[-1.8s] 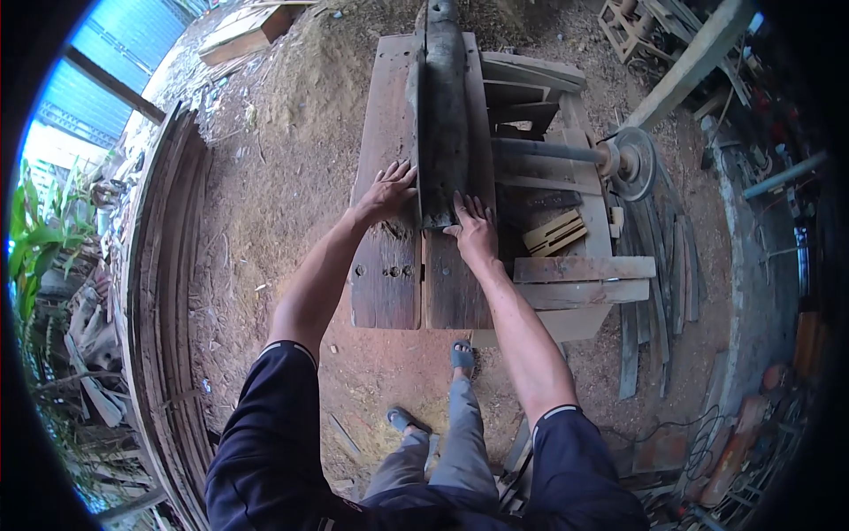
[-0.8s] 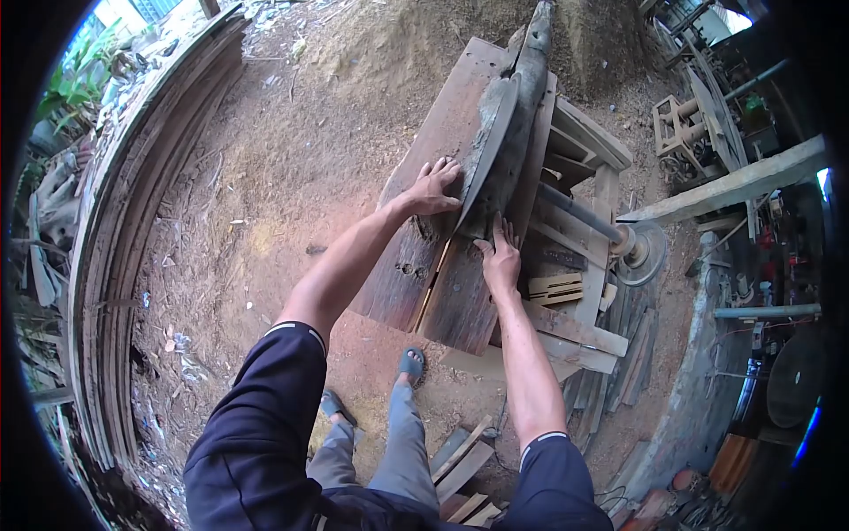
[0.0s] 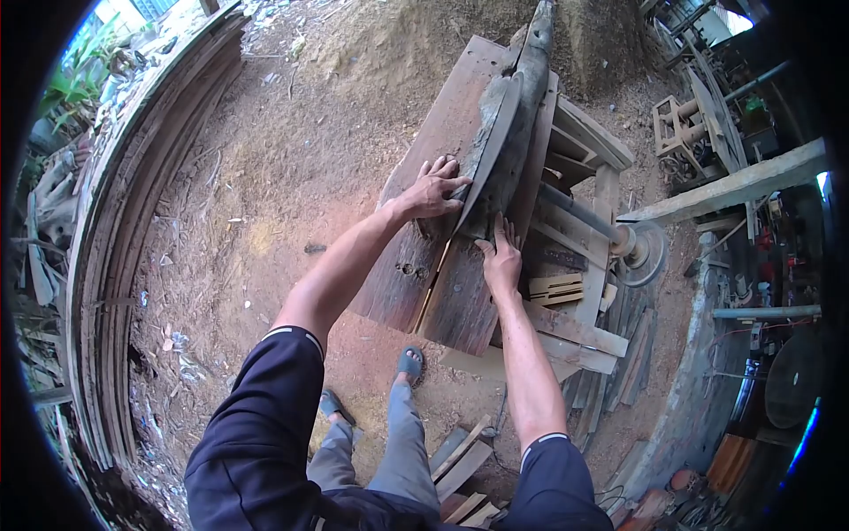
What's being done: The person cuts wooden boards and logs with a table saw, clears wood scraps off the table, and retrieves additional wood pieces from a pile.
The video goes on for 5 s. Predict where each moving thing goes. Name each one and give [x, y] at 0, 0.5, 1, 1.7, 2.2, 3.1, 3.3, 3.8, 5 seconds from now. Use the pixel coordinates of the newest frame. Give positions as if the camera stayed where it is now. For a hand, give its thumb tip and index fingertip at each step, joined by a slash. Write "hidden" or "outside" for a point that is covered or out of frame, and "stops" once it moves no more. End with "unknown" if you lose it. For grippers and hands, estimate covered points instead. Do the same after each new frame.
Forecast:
weathered grey log slab: [522, 111] [522, 110] [526, 116] [526, 128] [523, 151] [514, 231] stops
jagged bark-edged wood strip: [487, 119] [480, 118] [457, 115] [440, 140] [425, 159] [387, 202] [380, 228] [298, 315] [291, 279]
left hand: [457, 207]/[470, 180] [447, 200]/[462, 186] [422, 197]/[436, 175] [396, 241]/[411, 214] [381, 280]/[394, 250] [326, 351]/[309, 330] [317, 408]/[299, 385] [299, 464]/[277, 445] [282, 318]/[275, 312]

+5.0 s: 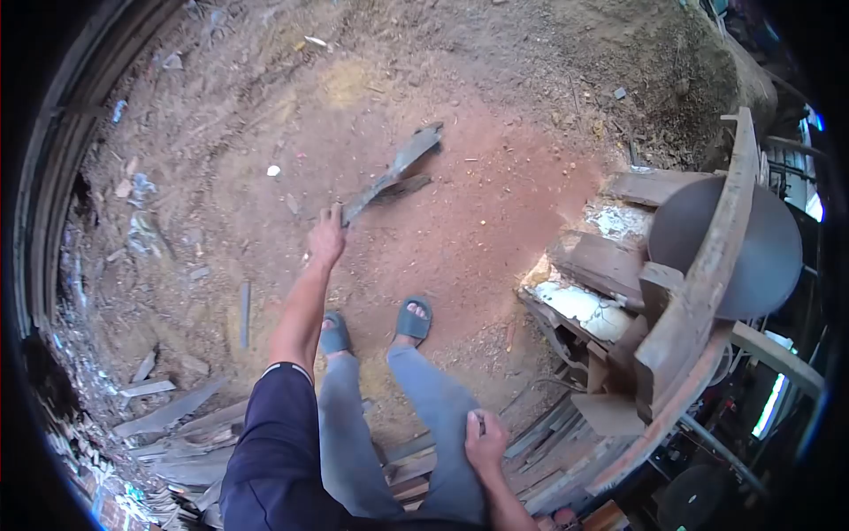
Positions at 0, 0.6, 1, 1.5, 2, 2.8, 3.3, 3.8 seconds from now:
weathered grey log slab: [716, 252] [716, 252] [716, 252] [716, 252] [711, 321] [567, 470] [494, 511] [486, 510]
jagged bark-edged wood strip: [391, 175] [389, 235] [32, 329] hidden hidden hidden hidden hidden
left hand: [343, 229]/[335, 213] [391, 300]/[391, 313] [150, 511]/[164, 503] unknown
right hand: [471, 416]/[475, 414] [459, 426]/[463, 425] [444, 503]/[444, 496] [562, 496]/[554, 492] [605, 488]/[633, 473] outside outside outside

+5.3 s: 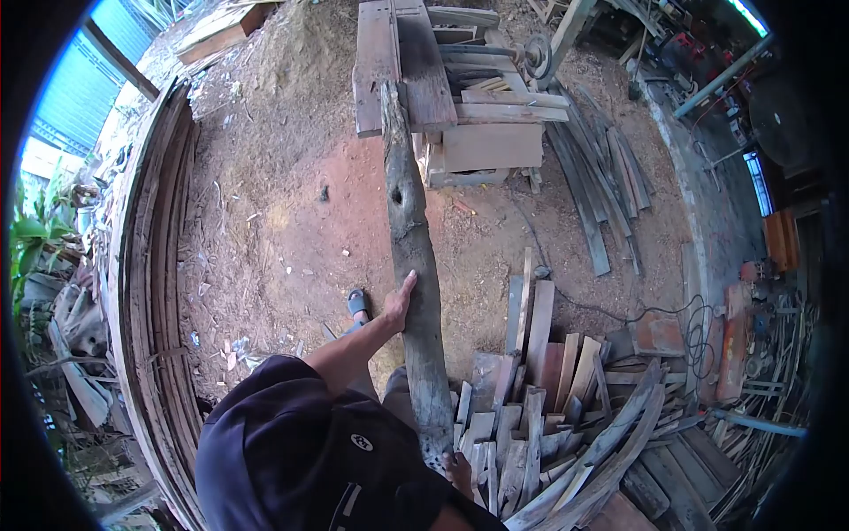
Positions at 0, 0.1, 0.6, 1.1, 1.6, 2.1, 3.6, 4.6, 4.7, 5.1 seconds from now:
weathered grey log slab: [413, 252] [413, 252] [418, 250] [413, 249] [413, 234] [405, 221] [403, 181] [398, 143] [399, 142] [397, 124]
left hand: [414, 273]/[415, 290] [413, 272]/[415, 289] [418, 268]/[421, 286] [409, 260]/[410, 277] [403, 251]/[390, 244] [407, 272]/[388, 255] [404, 224]/[387, 211] [401, 180]/[383, 168] [401, 175]/[383, 164] [398, 152]/[381, 142]
right hand: [443, 455]/[450, 458] [445, 452]/[451, 456] [454, 449]/[461, 452] [442, 444]/[450, 449] [443, 417]/[450, 421] [432, 396]/[440, 405] [422, 315]/[437, 327] [415, 266]/[430, 284] [415, 259]/[429, 277] [411, 231]/[428, 251]

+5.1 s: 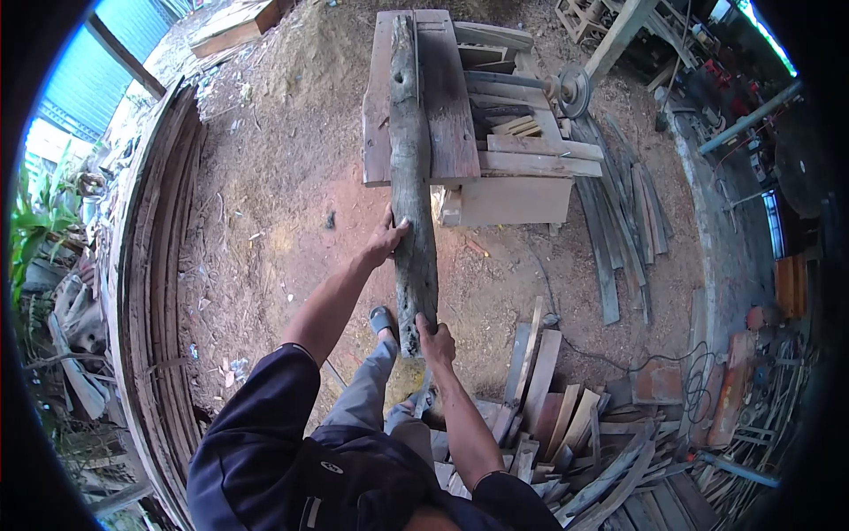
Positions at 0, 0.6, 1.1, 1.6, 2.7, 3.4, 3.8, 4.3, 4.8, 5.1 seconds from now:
weathered grey log slab: [411, 175] [408, 162] [410, 149] [408, 134] [408, 113] [406, 96] [406, 88] [406, 83] [405, 76] [405, 72]
left hand: [409, 221]/[390, 202] [413, 343]/[404, 306] [410, 318]/[404, 280] [409, 297]/[402, 257] [404, 240]/[400, 201] [402, 216]/[398, 176] [403, 202]/[398, 163] [402, 189]/[397, 151] [390, 170]/[397, 139] [395, 167]/[398, 133]
right hand: [418, 317]/[435, 332] [416, 296]/[434, 313] [416, 274]/[434, 293] [415, 250]/[432, 272] [417, 235]/[436, 234] [416, 209]/[438, 210] [416, 194]/[439, 194] [417, 178]/[437, 177] [450, 167]/[464, 164] [454, 172]/[465, 164]

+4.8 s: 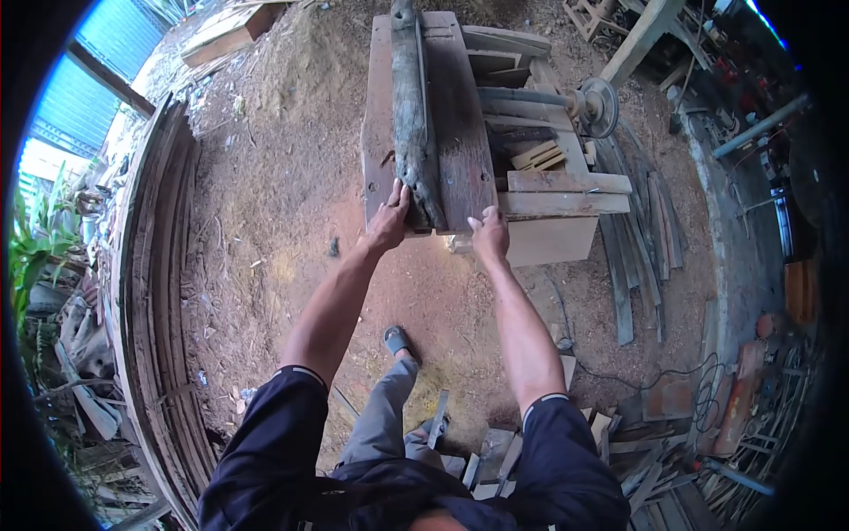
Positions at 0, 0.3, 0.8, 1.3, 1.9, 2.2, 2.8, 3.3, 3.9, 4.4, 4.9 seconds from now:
weathered grey log slab: [410, 106] [409, 100] [411, 89] [408, 81] [410, 74] [412, 71] [413, 63] [411, 56] [411, 51] [410, 55] [411, 47]
long thin wood strip: hidden hidden hidden hidden hidden hidden [430, 86] [430, 86] [432, 77] [451, 74] [464, 74]
left hand: [397, 224]/[404, 185] [402, 218]/[404, 177] [406, 209]/[402, 163] [406, 191]/[402, 147] [399, 174]/[401, 137] [394, 171]/[400, 136] [391, 162]/[401, 126] [392, 158]/[400, 121] [395, 157]/[401, 118] [395, 144]/[399, 111] [402, 147]/[399, 108]
right hand: [467, 219]/[483, 214] [471, 222]/[484, 213] [471, 222]/[484, 213] [471, 223]/[484, 213] [472, 222]/[484, 212] [471, 221]/[485, 214] [485, 161]/[486, 164] [443, 113]/[454, 108] [436, 106]/[450, 107] [464, 125]/[476, 123] [473, 160]/[482, 148]

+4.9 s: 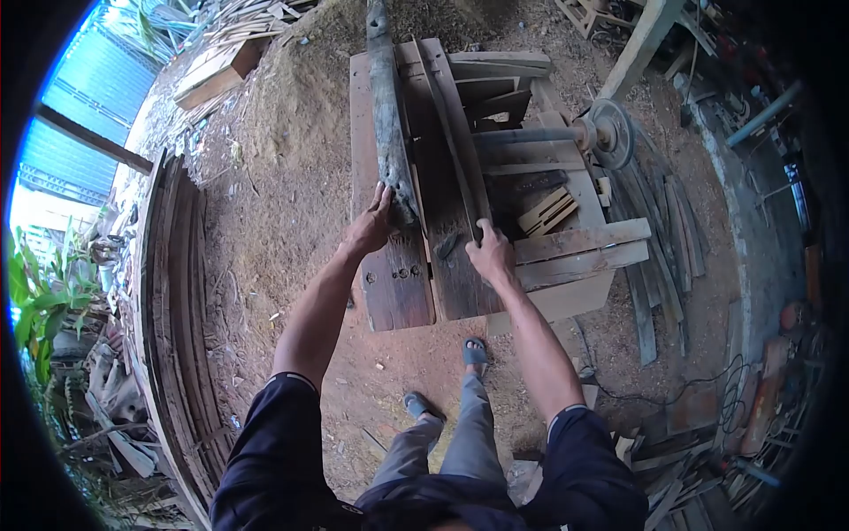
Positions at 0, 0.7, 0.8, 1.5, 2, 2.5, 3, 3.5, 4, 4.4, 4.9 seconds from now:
weathered grey log slab: [387, 109] [380, 118] [379, 118] [370, 115] [354, 116] [351, 114] [348, 182] [356, 245] [357, 269] [351, 279] [398, 336]
long thin wood strip: [454, 133] [445, 141] [444, 140] [443, 142] [447, 147] [461, 169] [469, 204] [556, 264] [44, 372] hidden hidden
left hand: [395, 231]/[385, 187] [391, 230]/[382, 188] [390, 230]/[382, 187] [378, 228]/[372, 192] [350, 230]/[333, 205] [355, 218]/[328, 211] [371, 352]/[377, 349] [399, 427]/[401, 406] [412, 410]/[397, 389] [415, 430]/[406, 408] [423, 467]/[423, 439]
right hand: [473, 242]/[483, 224] [445, 236]/[484, 236] [446, 236]/[486, 237] [451, 246]/[481, 241] [462, 265]/[483, 262] [473, 300]/[497, 293] [481, 342]/[501, 328] [524, 440]/[539, 433] outside/[93, 485] [360, 429]/[402, 398] [473, 512]/[484, 480]

